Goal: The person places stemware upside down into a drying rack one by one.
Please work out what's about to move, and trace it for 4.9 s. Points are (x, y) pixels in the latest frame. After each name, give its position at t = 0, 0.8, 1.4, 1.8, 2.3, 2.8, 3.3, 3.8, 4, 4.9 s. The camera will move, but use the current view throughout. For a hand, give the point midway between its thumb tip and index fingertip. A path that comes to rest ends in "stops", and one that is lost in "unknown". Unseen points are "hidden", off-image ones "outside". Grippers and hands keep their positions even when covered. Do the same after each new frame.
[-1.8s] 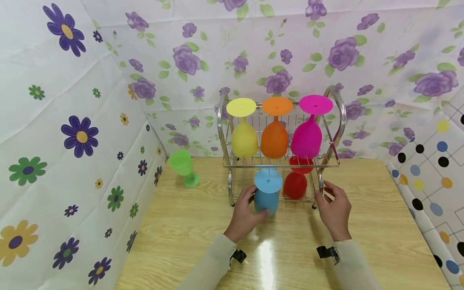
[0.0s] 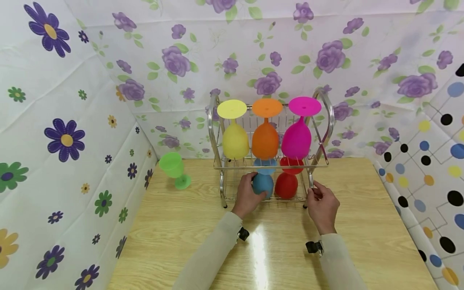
left hand: (259, 181) (256, 181) (241, 187) (228, 192) (196, 185) (174, 178) (173, 168) (172, 165) (171, 166) (175, 173)

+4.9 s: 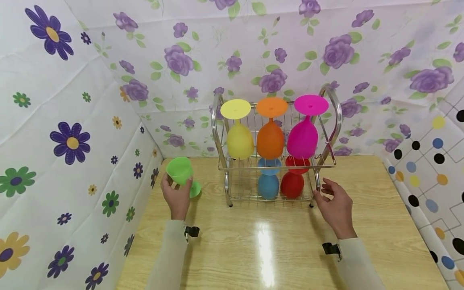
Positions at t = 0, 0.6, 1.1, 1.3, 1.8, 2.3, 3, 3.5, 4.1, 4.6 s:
green plastic wine glass: (182, 174) (190, 180) (212, 194) (225, 199) (251, 211) (260, 219) (262, 215) (263, 211) (263, 209) (257, 215)
left hand: (180, 172) (188, 178) (210, 192) (222, 195) (250, 208) (264, 216) (263, 214) (254, 213) (246, 215) (249, 212)
right hand: (313, 183) (308, 187) (292, 197) (286, 200) (273, 208) (265, 215) (269, 213) (277, 208) (281, 207) (275, 213)

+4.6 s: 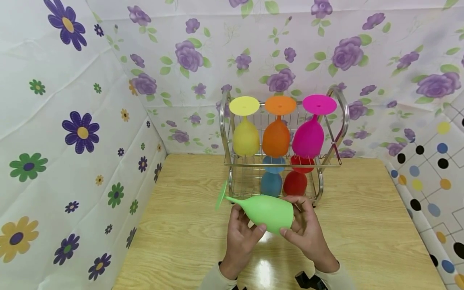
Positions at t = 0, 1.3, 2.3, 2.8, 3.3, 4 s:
green plastic wine glass: (264, 211) (247, 195) (246, 187) (247, 181) (247, 179) (250, 177)
left hand: (254, 209) (245, 195) (245, 189) (245, 182) stops
right hand: (280, 211) (293, 205) (310, 192) (313, 186) (315, 183) (316, 183)

